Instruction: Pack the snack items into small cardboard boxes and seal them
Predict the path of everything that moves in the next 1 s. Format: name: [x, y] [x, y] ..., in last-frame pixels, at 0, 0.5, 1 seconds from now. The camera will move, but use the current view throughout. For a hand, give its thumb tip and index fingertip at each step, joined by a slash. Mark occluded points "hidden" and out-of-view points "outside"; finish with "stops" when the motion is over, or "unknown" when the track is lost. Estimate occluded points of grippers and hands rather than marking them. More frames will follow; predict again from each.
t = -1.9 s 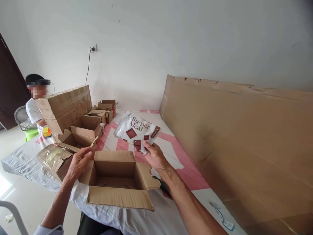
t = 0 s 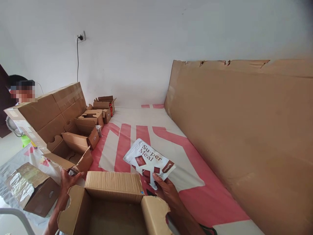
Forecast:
small open cardboard box: [68, 159] [75, 147] [80, 138]

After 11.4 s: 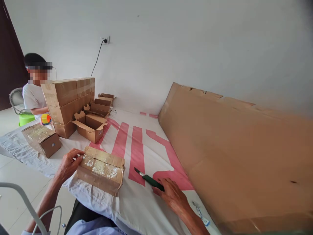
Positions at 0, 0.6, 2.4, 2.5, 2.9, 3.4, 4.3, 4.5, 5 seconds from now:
small cardboard box with clear tape: [101, 170] [105, 172] [109, 171] [110, 171] [111, 171] [113, 172] [114, 172] [115, 174] [116, 175]
green utility knife: [151, 180] [132, 163] [103, 160] [104, 160] [113, 162] [131, 160] [116, 164] [135, 164] [164, 172]
left hand: [82, 155]/[85, 156] [85, 161]/[87, 160] [92, 167]/[97, 157] unknown
right hand: [154, 186]/[155, 183] [130, 171]/[128, 172] [109, 157]/[114, 165] [110, 157]/[116, 166] [122, 159]/[133, 169] [138, 158]/[135, 164] [125, 161]/[132, 170] [142, 161]/[149, 171] [168, 175]/[164, 171]

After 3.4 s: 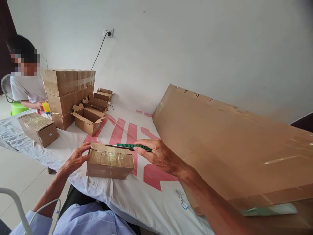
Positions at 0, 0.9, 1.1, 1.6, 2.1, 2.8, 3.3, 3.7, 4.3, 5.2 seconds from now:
small cardboard box with clear tape: [110, 161] [112, 161] [113, 163] [117, 163] [118, 160] [115, 163] [118, 161] [116, 163] [117, 164] [126, 169]
green utility knife: [131, 146] [117, 150] [134, 150] [155, 161] [159, 171] [170, 173] stops
yellow snack box: hidden hidden hidden [119, 158] [119, 158] [119, 158] [119, 158] [119, 158] [115, 161] [129, 151]
left hand: [90, 158]/[100, 149] [92, 157]/[101, 147] [92, 156]/[99, 145] [97, 157]/[101, 149] [95, 171]/[100, 139] [102, 159]/[98, 143] [100, 154]/[97, 143] [101, 157]/[100, 144] [89, 156]/[95, 149] [108, 143]/[106, 135]
right hand: [135, 147]/[132, 154] [123, 151]/[129, 159] [138, 151]/[144, 160] [159, 165]/[155, 162] [141, 163]/[139, 157] [123, 163]/[124, 147] [144, 157]/[140, 145] [136, 156]/[130, 159] [123, 169]/[122, 166] [129, 134]/[124, 131]

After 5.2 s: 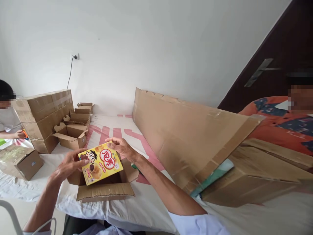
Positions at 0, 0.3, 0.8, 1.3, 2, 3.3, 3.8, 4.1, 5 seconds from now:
yellow snack box: [100, 163] [93, 145] [96, 145] [97, 145] [96, 145] [95, 140] [79, 139] [70, 149] [64, 147]
left hand: [90, 159]/[89, 150] [88, 153]/[87, 152] [91, 156]/[90, 153] [92, 157]/[90, 153] [93, 156]/[90, 154] [90, 155]/[90, 148] [75, 145]/[70, 129] [63, 153]/[65, 145] [72, 151]/[56, 146]
right hand: [106, 145]/[104, 143] [109, 144]/[104, 146] [102, 149]/[98, 145] [102, 149]/[98, 145] [102, 148]/[97, 144] [101, 146]/[97, 138] [88, 141]/[83, 134] [77, 147]/[74, 141] [121, 147]/[118, 143]

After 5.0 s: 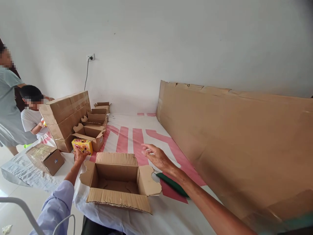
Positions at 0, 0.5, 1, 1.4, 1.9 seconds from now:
left hand: [89, 151]/[75, 145] [95, 144]/[83, 141] unknown
right hand: [142, 151]/[139, 146] [139, 156]/[136, 151] [140, 157]/[137, 153] [148, 154]/[143, 159] [151, 164]/[155, 168]

